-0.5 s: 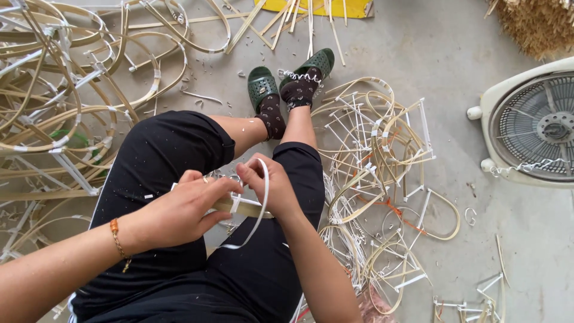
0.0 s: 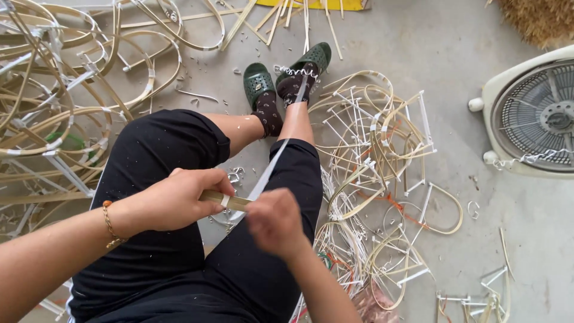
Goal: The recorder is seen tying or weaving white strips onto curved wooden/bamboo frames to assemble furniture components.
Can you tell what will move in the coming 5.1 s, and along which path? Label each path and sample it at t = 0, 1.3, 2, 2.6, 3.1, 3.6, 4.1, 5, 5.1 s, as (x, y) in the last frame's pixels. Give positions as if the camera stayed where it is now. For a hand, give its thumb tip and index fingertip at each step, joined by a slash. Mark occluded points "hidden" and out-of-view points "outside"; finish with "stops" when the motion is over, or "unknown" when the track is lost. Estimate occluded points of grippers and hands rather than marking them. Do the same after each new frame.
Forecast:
curved bamboo frame with white crossbars: (231, 203) (222, 202) (230, 199) (241, 193) (229, 184) (228, 174) (212, 189) (232, 147) (231, 145)
white binding strip: (267, 172) (248, 259) (222, 149) (224, 246) (222, 138) (262, 189) (266, 175) (319, 210) (334, 212)
left hand: (224, 208)/(231, 192) (222, 214)/(231, 195) (225, 208)/(233, 189) (191, 185)/(226, 182) (199, 165)/(199, 169) (223, 186)/(226, 184) (219, 188)/(227, 190) (219, 185)/(225, 188) (212, 182)/(216, 186)
right hand: (253, 201)/(255, 200) (232, 216)/(238, 213) (241, 212)/(240, 209) (240, 217)/(234, 210) (279, 188)/(274, 174) (271, 193)/(261, 192) (256, 191)/(249, 193) (411, 235)/(396, 239) (441, 243)/(428, 247)

